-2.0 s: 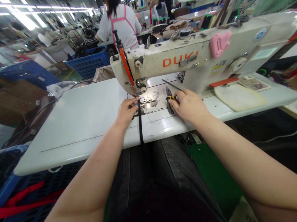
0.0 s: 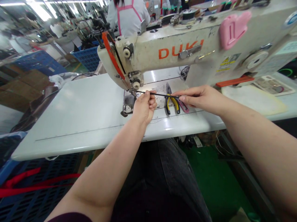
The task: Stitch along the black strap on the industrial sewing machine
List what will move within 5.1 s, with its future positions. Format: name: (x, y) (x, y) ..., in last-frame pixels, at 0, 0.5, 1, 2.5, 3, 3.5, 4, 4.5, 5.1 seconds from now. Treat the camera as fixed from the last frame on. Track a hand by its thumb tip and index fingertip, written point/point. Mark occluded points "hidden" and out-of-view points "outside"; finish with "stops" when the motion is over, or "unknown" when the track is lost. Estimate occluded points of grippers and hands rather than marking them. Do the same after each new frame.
long black screwdriver: (169, 96) (170, 95) (170, 94) (171, 94) (171, 93) (171, 93) (185, 89) (197, 92) (197, 90)
left hand: (150, 86)/(153, 92) (149, 86)/(153, 91) (149, 84)/(154, 91) (155, 100)/(157, 97) (128, 102)/(134, 95) (130, 101)/(135, 95) stops
right hand: (177, 98)/(172, 95) (175, 97)/(172, 94) (177, 97)/(172, 92) (177, 94)/(172, 91) (177, 94)/(172, 92) (178, 93)/(173, 92) (192, 92)/(189, 90) (199, 96)/(198, 92) (168, 102)/(173, 98)

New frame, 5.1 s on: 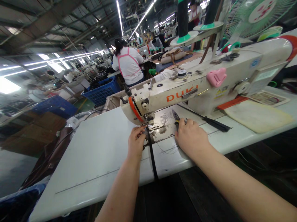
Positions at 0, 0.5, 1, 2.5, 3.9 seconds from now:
yellow-handled needle-nose pliers: (179, 124) (174, 144) (153, 151) (149, 150) (152, 151)
right hand: (178, 129)/(182, 124) (171, 146)/(170, 147) (149, 156)/(147, 155) (146, 147)/(142, 152) (147, 151)/(144, 157)

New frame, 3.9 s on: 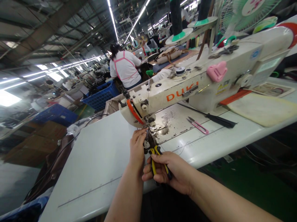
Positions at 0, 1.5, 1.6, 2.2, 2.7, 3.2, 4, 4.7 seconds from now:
yellow-handled needle-nose pliers: (155, 154) (153, 152) (153, 152) (158, 148) (158, 151) stops
left hand: (144, 132)/(148, 131) (144, 133)/(148, 131) (144, 133)/(148, 130) (145, 133)/(148, 131) (144, 133)/(148, 130) (144, 133)/(149, 132) (144, 134)/(149, 132) (151, 133)/(151, 138)
right hand: (150, 155)/(147, 161) (149, 150)/(146, 157) (149, 150)/(147, 157) (155, 147)/(155, 156) (154, 152)/(150, 160) (153, 154)/(150, 162) (150, 153)/(148, 161) (152, 152)/(151, 158)

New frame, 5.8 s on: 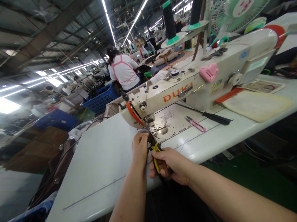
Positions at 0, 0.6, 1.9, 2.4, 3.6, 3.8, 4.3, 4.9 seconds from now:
yellow-handled needle-nose pliers: (156, 152) (171, 156) (177, 131) stops
left hand: (145, 134)/(149, 136) (146, 135)/(148, 129) (146, 136)/(148, 129) (141, 137)/(145, 134) (146, 136)/(149, 130) (147, 136)/(149, 130) (147, 136)/(149, 128) (148, 136)/(151, 132)
right hand: (152, 152)/(151, 158) (164, 158)/(166, 167) (172, 143)/(173, 138) (174, 138)/(172, 140) (156, 126)/(159, 127) (155, 125)/(159, 125) (160, 122)/(163, 122) (164, 124)/(166, 125)

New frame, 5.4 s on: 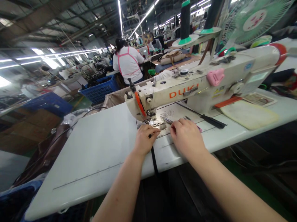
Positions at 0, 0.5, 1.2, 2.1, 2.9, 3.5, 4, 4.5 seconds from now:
long black screwdriver: (201, 116) (203, 116) (200, 127) (181, 128) (181, 128) (180, 125) stops
left hand: (157, 131)/(161, 131) (160, 136)/(164, 135) (165, 132)/(165, 138) (160, 120)/(166, 121) stops
right hand: (172, 126)/(173, 128) (204, 118)/(207, 116) (210, 131)/(201, 123) (192, 132)/(182, 127) (191, 132)/(181, 127) (188, 128)/(179, 123) stops

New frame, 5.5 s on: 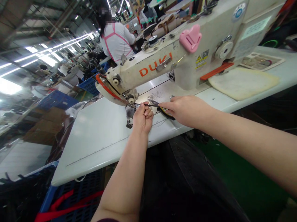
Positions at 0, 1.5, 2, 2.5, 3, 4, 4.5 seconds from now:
right hand: (167, 109)/(162, 107) (174, 106)/(160, 102) (175, 108)/(160, 104) (175, 108)/(160, 104) (169, 107)/(161, 103) (174, 108)/(162, 105) (173, 107)/(162, 104)

